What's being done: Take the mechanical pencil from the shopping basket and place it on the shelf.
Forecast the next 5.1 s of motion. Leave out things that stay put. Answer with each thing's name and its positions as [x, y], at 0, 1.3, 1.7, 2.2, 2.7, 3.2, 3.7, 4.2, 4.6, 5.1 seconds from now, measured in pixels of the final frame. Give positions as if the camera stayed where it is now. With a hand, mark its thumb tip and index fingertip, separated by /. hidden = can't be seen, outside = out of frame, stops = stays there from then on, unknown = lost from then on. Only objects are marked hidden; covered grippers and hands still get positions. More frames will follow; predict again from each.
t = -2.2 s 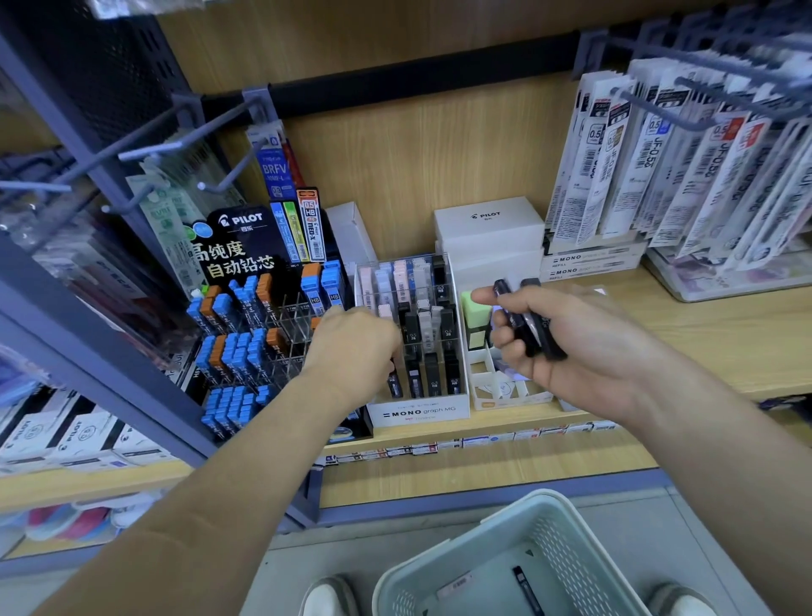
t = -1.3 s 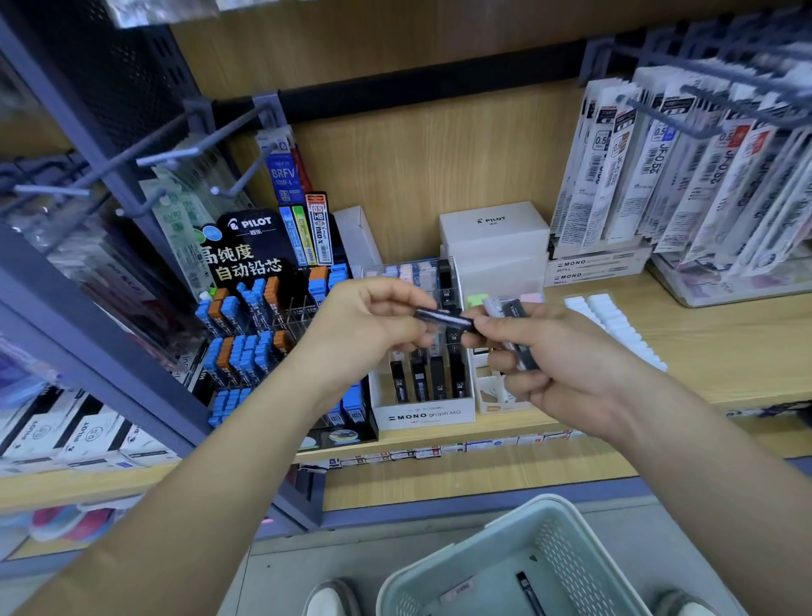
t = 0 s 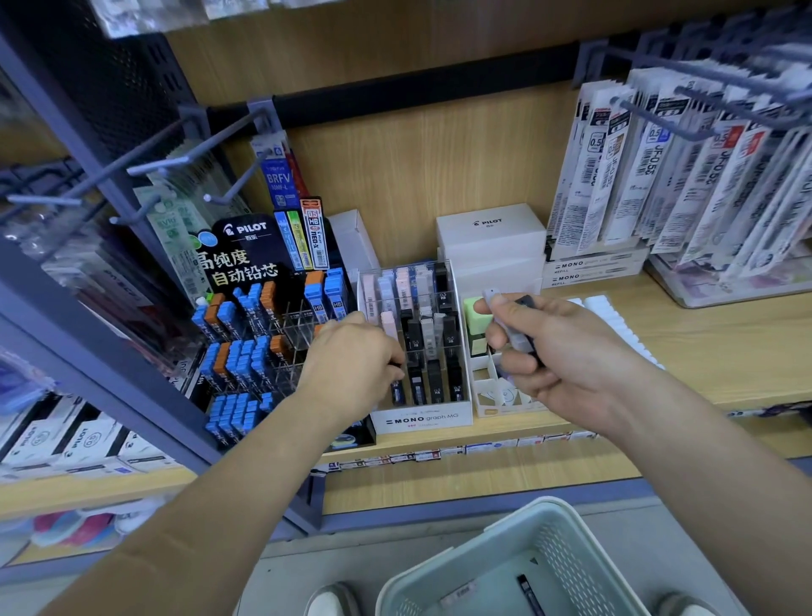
translucent grey pencil lead case: [509, 323] [456, 348] [374, 307] [369, 322] [374, 343] hidden hidden hidden hidden hidden
black pencil lead case: [528, 312] [501, 321] [493, 339] [512, 319] [502, 334] [493, 334] [455, 321] [390, 357] [400, 384] hidden
left hand: [407, 359]/[409, 352] [446, 340]/[437, 337] [373, 282]/[375, 270] [360, 295]/[360, 285] [363, 320]/[370, 327] [374, 305]/[384, 302] [461, 336]/[469, 289] [399, 364]/[400, 350] [404, 377]/[406, 364] [425, 400]/[429, 402]
right hand: [485, 301]/[471, 311] [446, 335]/[454, 339] [449, 315]/[435, 328] [489, 295]/[460, 310] [478, 328]/[460, 325] [483, 337]/[475, 304] [460, 322]/[464, 322] [495, 321]/[483, 324] [524, 334]/[510, 339] [569, 450]/[567, 466]

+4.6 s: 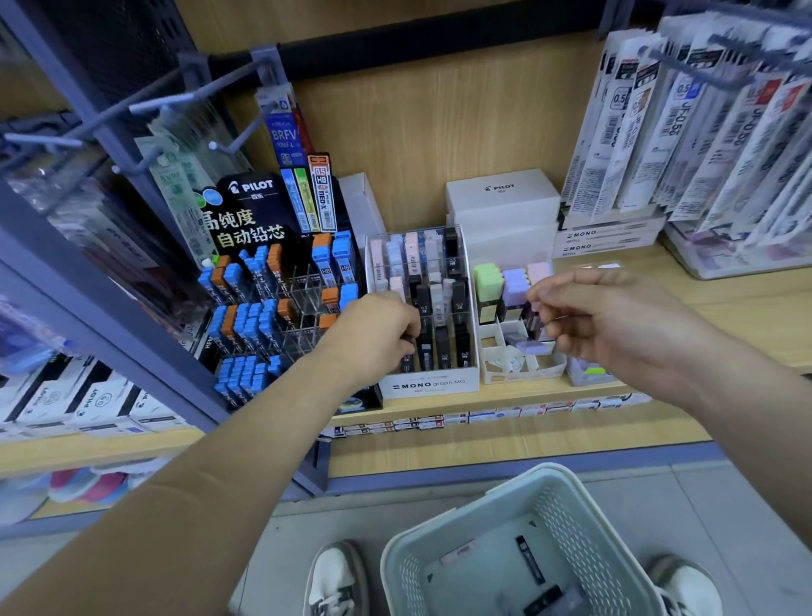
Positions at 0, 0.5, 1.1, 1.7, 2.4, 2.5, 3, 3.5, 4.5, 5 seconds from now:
pale blue pencil lead case: hidden hidden hidden hidden hidden hidden hidden [506, 593] [498, 464] [496, 372]
black pencil lead case: hidden hidden hidden [488, 566] [487, 583] [487, 581] [514, 536] [538, 542] [557, 420] [536, 328]
pale blue pencil lead case: hidden hidden hidden hidden hidden hidden [500, 561] [512, 540] [552, 470] [560, 379]
black pencil lead case: hidden hidden hidden hidden hidden hidden hidden hidden [593, 509] [600, 425]
left hand: [412, 343]/[414, 330] [434, 363]/[438, 365] outside outside/[487, 598] [477, 603]/[470, 581] [476, 600]/[470, 578] [515, 588]/[516, 580] [523, 598]/[512, 609] [523, 463]/[511, 444] [492, 379]/[513, 367]
right hand: [537, 298]/[523, 303] [577, 415]/[575, 429] [545, 590]/[541, 571] [505, 583]/[499, 555] [520, 563]/[504, 562] [513, 572]/[503, 579] [506, 541]/[494, 551] [530, 548]/[534, 559] [534, 436]/[536, 447] [493, 353]/[515, 339]

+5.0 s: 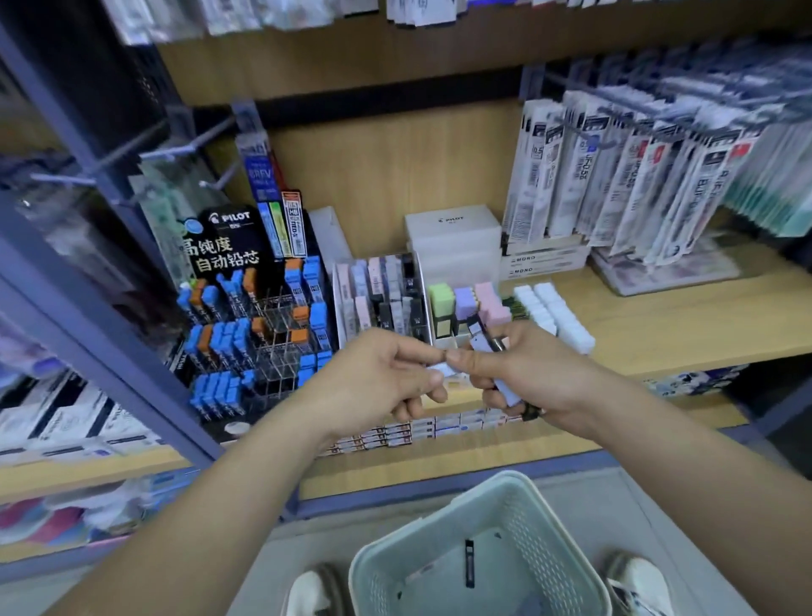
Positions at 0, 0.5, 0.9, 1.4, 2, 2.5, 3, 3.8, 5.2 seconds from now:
pale blue pencil lead case: [444, 370] [400, 321] [351, 300] [342, 310] [348, 351] [351, 364] [350, 362] [349, 359] hidden
black pencil lead case: [478, 334] [447, 296] [447, 293] [458, 282] [435, 304] [428, 318] [409, 319] [366, 334] hidden
pale blue pencil lead case: [496, 373] [456, 339] [457, 345] [464, 313] [462, 326] [456, 320] [456, 328] [470, 330] [424, 325]
black pencil lead case: [528, 409] [474, 368] [470, 364] [481, 342] [477, 349] [477, 351] [476, 364] [487, 349] [468, 352]
pink pencil lead case: hidden hidden hidden [494, 344] [491, 353] [492, 357] [488, 365] [499, 350] [497, 371]
left hand: [440, 374]/[457, 364] [377, 311]/[386, 295] [331, 283]/[339, 270] [335, 285]/[338, 277] [346, 326]/[353, 323] [350, 330]/[352, 334] [390, 300]/[400, 312] [353, 320]/[356, 315] [414, 308]/[412, 300]
right hand: [439, 352]/[461, 343] [412, 319]/[421, 319] [410, 291]/[429, 303] [431, 288]/[427, 291] [429, 295]/[410, 306] [420, 307]/[418, 309] [413, 325]/[417, 321] [450, 313]/[439, 310] [423, 315]/[412, 327]

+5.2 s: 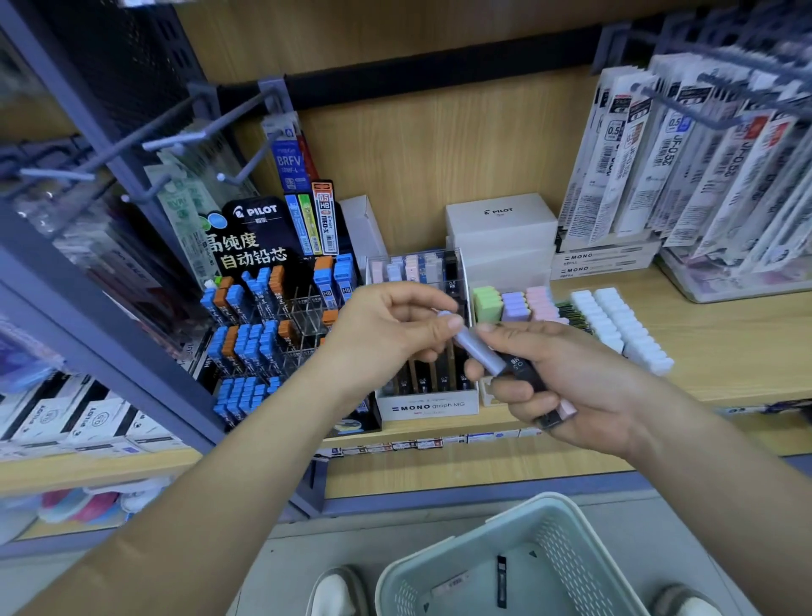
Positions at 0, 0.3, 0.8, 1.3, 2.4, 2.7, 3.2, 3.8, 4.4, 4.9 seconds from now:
pale blue pencil lead case: [473, 344] [474, 332] [468, 378] [383, 340] [387, 380] hidden hidden hidden hidden hidden
black pencil lead case: [527, 381] [523, 344] [500, 338] [540, 340] [495, 334] [474, 348] [461, 353] [417, 339] [437, 366] [446, 372]
black pencil lead case: hidden hidden hidden [560, 383] [547, 384] [538, 393] [523, 391] [530, 360] [537, 307] [522, 329]
pink pencil lead case: [563, 408] [547, 364] [515, 340] [579, 379] [571, 394] [563, 403] [532, 373] [548, 360] [583, 361] [582, 371]
left hand: [461, 324]/[458, 313] [466, 346]/[464, 354] [455, 334]/[461, 329] [376, 318]/[375, 314] [399, 339]/[400, 335] [460, 350]/[473, 324] [462, 332]/[460, 299] [414, 326]/[422, 308] [440, 364]/[442, 350] [452, 365]/[461, 351]
right hand: [472, 333]/[458, 346] [475, 319]/[483, 328] [441, 348]/[460, 346] [510, 313]/[501, 320] [482, 319]/[480, 342] [464, 341]/[464, 354] [454, 332]/[450, 338] [524, 354]/[509, 310] [531, 297]/[507, 301] [521, 327]/[506, 327]

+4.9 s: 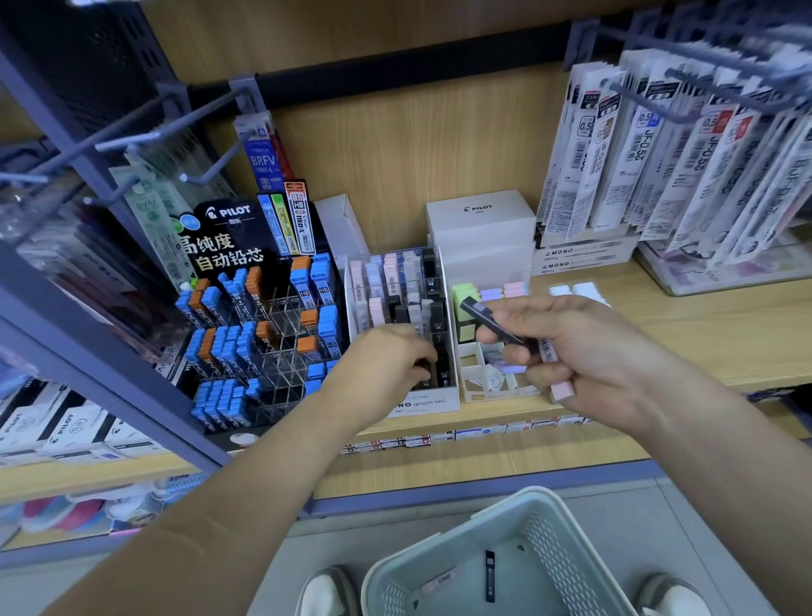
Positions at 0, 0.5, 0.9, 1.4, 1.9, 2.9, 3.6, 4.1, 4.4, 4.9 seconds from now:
black pencil lead case: [495, 325] [473, 344] [446, 315] [368, 340] [367, 324] [383, 331] [383, 375] hidden hidden hidden
pink pencil lead case: [553, 366] [539, 385] [532, 367] [514, 337] [511, 331] [523, 340] [516, 340] [475, 325] [472, 313] [455, 349]
left hand: [431, 363]/[440, 349] [450, 330]/[457, 325] [419, 333]/[422, 309] [359, 338]/[374, 329] [357, 303]/[358, 302] [389, 300]/[388, 297] [389, 364]/[382, 357] [420, 324]/[425, 323] [439, 324]/[454, 319] [429, 303]/[440, 292]
right hand: [493, 323]/[479, 324] [453, 323]/[464, 331] [473, 323]/[463, 320] [495, 330]/[481, 297] [487, 309]/[472, 324] [495, 316]/[480, 325] [487, 331]/[471, 319] [480, 333]/[466, 317] [471, 327]/[462, 307] [444, 329]/[434, 335]

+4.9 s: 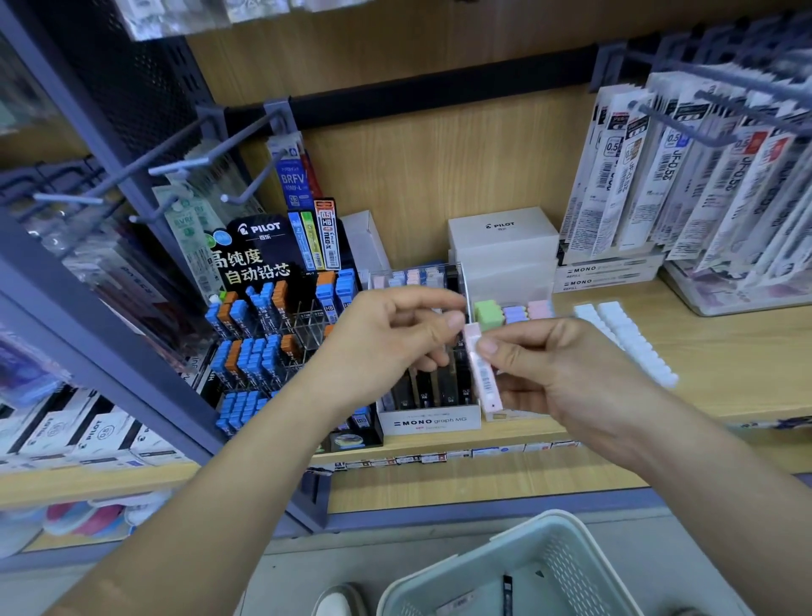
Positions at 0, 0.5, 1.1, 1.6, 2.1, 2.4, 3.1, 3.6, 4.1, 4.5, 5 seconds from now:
pink pencil lead case: [482, 368] [375, 309] [392, 349] hidden hidden hidden hidden hidden hidden hidden hidden
black pencil lead case with label: [507, 596] [507, 596] [507, 596] [507, 596] [507, 596] [507, 596] [507, 596] [507, 596] [517, 586] outside [525, 595]
black pencil lead case: hidden hidden hidden outside outside outside outside outside [489, 600] [499, 602] [523, 601]
translucent purple pencil lead case: hidden hidden hidden outside outside outside outside outside [528, 587] [516, 603] outside
left hand: [457, 322]/[468, 311] [365, 290]/[364, 284] [394, 320]/[400, 321] [432, 338]/[439, 336] outside outside outside outside [494, 615]/[480, 615] outside/[494, 606] outside/[459, 599]
right hand: [472, 348]/[461, 354] [494, 341]/[476, 350] [517, 343]/[499, 350] [544, 413]/[541, 428] outside outside outside [513, 602]/[529, 605] [513, 600]/[529, 602] [490, 583]/[487, 607] [502, 606]/outside

